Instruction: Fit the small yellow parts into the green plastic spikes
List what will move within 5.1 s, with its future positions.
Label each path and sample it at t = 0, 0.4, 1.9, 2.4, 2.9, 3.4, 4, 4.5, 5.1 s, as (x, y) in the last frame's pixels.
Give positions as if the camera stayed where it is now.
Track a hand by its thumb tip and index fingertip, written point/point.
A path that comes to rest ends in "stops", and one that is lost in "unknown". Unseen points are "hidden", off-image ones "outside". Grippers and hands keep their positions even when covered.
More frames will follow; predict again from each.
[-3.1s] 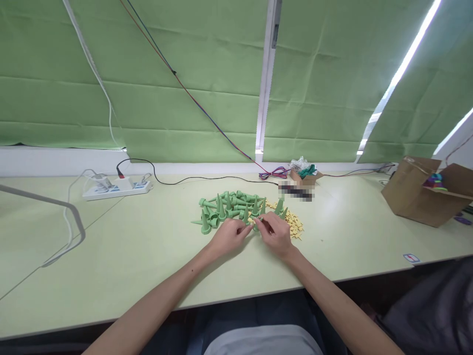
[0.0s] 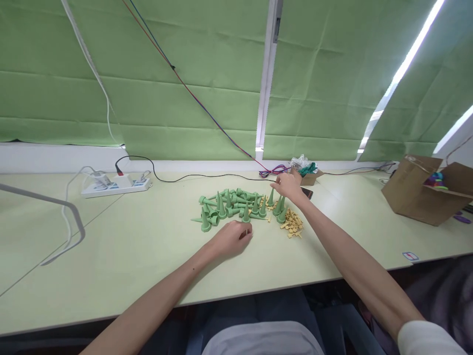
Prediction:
green plastic spike: (246, 215) (246, 216) (247, 214) (257, 212) stops
green plastic spike: (222, 209) (222, 209) (222, 209) (222, 209) (221, 208) (220, 208) (229, 227) (233, 227) (234, 217)
left hand: (250, 234)/(246, 243) (250, 235)/(245, 243) (241, 224)/(244, 227) (248, 229)/(255, 230) (225, 203)/(228, 201) (224, 203)/(226, 202) (232, 204)/(231, 204) (246, 211)/(245, 207) (244, 211)/(239, 223)
right hand: (272, 184)/(277, 185) (270, 205)/(269, 210) (259, 222)/(260, 226) (254, 227)/(255, 231) (254, 228)/(255, 231) (254, 228)/(256, 231) (255, 228)/(256, 231) (255, 227)/(255, 229) (257, 225)/(255, 226)

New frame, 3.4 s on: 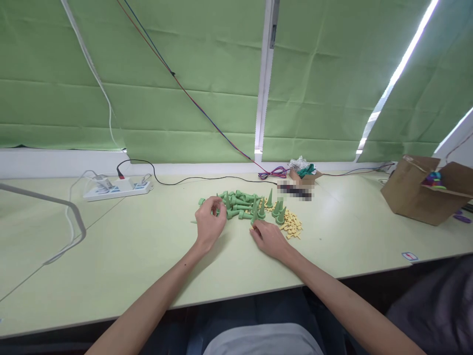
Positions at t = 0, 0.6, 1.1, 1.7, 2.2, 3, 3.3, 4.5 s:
green plastic spike: (219, 210) (227, 229) (232, 229) (233, 219) (233, 217) (239, 222) (237, 226) (233, 228)
small yellow plastic part: hidden hidden (252, 226) (255, 225) (245, 214) (249, 212) (246, 215) (246, 215)
left hand: (223, 205)/(224, 204) (231, 207)/(230, 206) (245, 213)/(244, 209) (242, 213)/(238, 225) (241, 213)/(235, 227) (243, 214)/(238, 220) (243, 214)/(232, 225) (243, 212)/(240, 219)
right hand: (253, 229)/(255, 232) (254, 229)/(255, 232) (254, 229)/(254, 230) (256, 227)/(254, 227) (246, 218)/(246, 220) (252, 215)/(248, 214) (248, 218)/(246, 218) (247, 218)/(244, 217)

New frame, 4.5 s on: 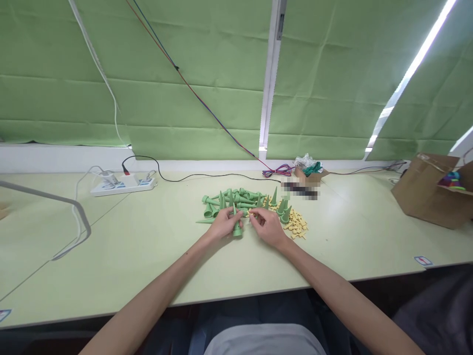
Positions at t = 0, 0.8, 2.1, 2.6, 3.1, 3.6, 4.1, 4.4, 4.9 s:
small yellow plastic part: (250, 213) (247, 217) (242, 229) (241, 230) (242, 227) (243, 222) stops
left hand: (247, 210)/(243, 217) (247, 212)/(243, 222) (248, 217)/(239, 226) (244, 209)/(240, 218) (243, 206)/(242, 217) (243, 208)/(240, 219) (243, 207)/(241, 217) (245, 208)/(241, 219) (246, 210)/(242, 222)
right hand: (251, 216)/(248, 215) (249, 218)/(246, 219) (244, 233)/(248, 238) (243, 234)/(249, 240) (244, 230)/(249, 237) (245, 227)/(247, 231) stops

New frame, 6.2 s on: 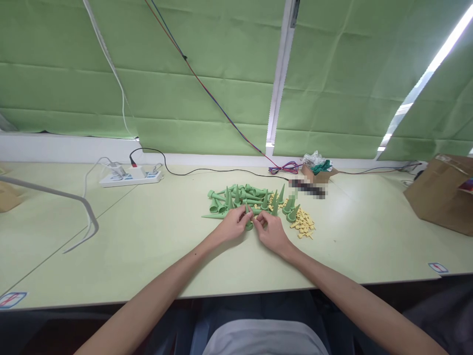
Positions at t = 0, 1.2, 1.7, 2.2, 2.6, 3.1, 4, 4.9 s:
green plastic spike: (249, 222) (250, 210) (252, 216) (247, 224) (248, 227) (249, 226) (248, 222) (250, 211)
small yellow plastic part: (254, 218) (257, 208) (258, 208) (253, 217) (253, 219) (255, 218) (256, 217) (256, 208)
left hand: (253, 212)/(252, 219) (247, 198)/(247, 213) (256, 210)/(255, 228) (254, 212)/(252, 223) (255, 213)/(248, 219) (257, 214)/(253, 215) (255, 213)/(255, 210) (249, 200)/(248, 223)
right hand: (255, 219)/(259, 226) (261, 211)/(261, 216) (260, 212)/(259, 218) (255, 216)/(256, 223) (256, 216)/(258, 224) (258, 214)/(260, 224) (255, 212)/(260, 220) (259, 210)/(258, 217)

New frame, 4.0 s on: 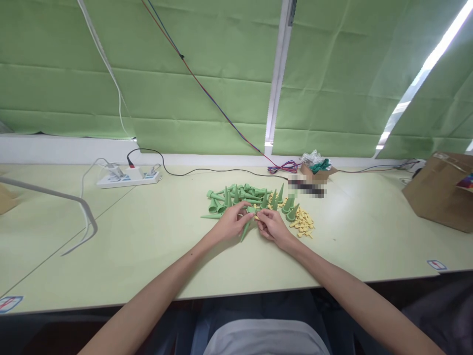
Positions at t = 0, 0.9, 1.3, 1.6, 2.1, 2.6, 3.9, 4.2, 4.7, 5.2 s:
green plastic spike: (248, 222) (249, 211) (250, 216) (250, 218) (250, 212) (251, 211) (255, 209) (255, 212) (256, 224) (255, 218)
small yellow plastic part: (256, 217) (255, 208) (256, 211) (255, 212) (255, 216) (255, 218) (260, 207) (259, 210) (259, 217) (260, 217)
left hand: (255, 213)/(254, 209) (248, 199)/(248, 223) (252, 206)/(252, 223) (256, 210)/(250, 223) (257, 214)/(246, 223) (259, 217)/(252, 221) (254, 204)/(255, 226) (257, 207)/(256, 227) (260, 218)/(252, 226) (260, 221)/(249, 224)

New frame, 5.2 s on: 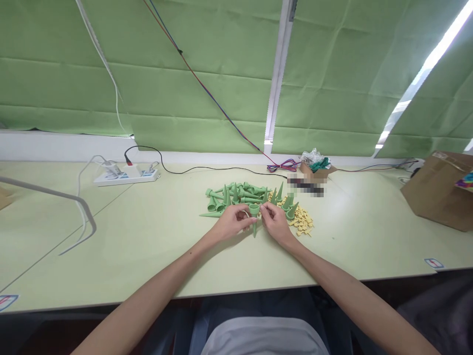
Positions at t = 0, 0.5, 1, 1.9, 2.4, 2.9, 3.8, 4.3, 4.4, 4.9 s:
green plastic spike: (254, 217) (256, 212) (253, 213) (252, 212) (251, 208) (252, 207) (254, 210) (253, 207) (254, 207) (256, 210)
small yellow plastic part: (259, 216) (258, 211) (257, 206) (256, 205) (255, 207) (256, 209) (260, 216) (259, 206) stops
left hand: (259, 219)/(248, 223) (257, 218)/(251, 222) (246, 215)/(257, 211) (254, 203)/(253, 214) (255, 208)/(247, 216) (255, 211)/(249, 216) (255, 215)/(253, 218) (255, 212)/(256, 207) (255, 210)/(254, 203) (256, 206)/(254, 223)

